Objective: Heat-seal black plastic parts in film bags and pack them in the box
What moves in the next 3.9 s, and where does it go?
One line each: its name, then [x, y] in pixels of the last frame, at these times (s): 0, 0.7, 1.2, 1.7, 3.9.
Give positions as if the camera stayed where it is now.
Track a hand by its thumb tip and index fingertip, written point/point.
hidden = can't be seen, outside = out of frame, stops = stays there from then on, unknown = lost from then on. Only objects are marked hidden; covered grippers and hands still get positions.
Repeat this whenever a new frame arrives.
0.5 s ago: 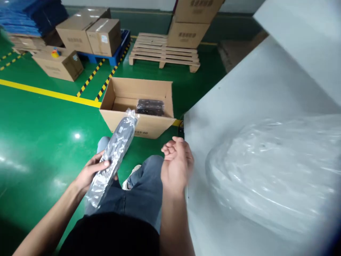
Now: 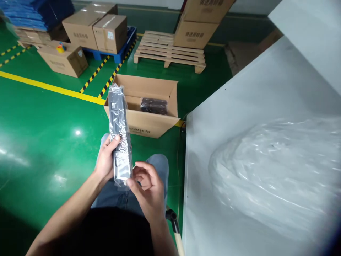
long black plastic part: [120, 135] [144, 167] [144, 162] [149, 183] [125, 152]
clear film bag: [120, 134] [145, 165] [145, 160] [149, 181] [137, 144]
left hand: [121, 134]/[121, 136] [139, 171]/[142, 165] [144, 150]/[140, 149] [134, 148]/[134, 156] [119, 146]/[126, 153]
right hand: [126, 176]/[132, 163] [150, 161]/[143, 149] [140, 165]/[148, 150] [169, 162]/[146, 156] [144, 157]/[143, 162]

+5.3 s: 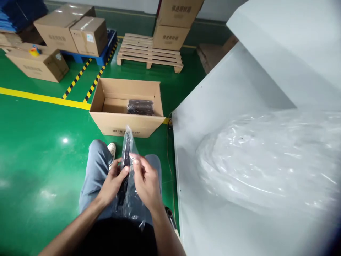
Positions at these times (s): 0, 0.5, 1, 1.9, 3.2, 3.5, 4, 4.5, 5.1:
long black plastic part: [125, 171] [113, 173] [118, 171] [115, 176] [103, 153] [100, 157] [87, 161] [87, 160] [88, 147]
clear film bag: [128, 178] [131, 171] [133, 174] [130, 167] [104, 155] [97, 144] [82, 143] [81, 143] [86, 131]
left hand: [125, 164]/[127, 162] [114, 159]/[121, 169] [112, 163]/[124, 164] [120, 164]/[121, 170] [97, 140]/[105, 141] [88, 146]/[99, 140] [64, 157]/[82, 138] [62, 150]/[75, 130] [66, 131]/[85, 125]
right hand: [138, 157]/[130, 152] [156, 154]/[144, 154] unknown

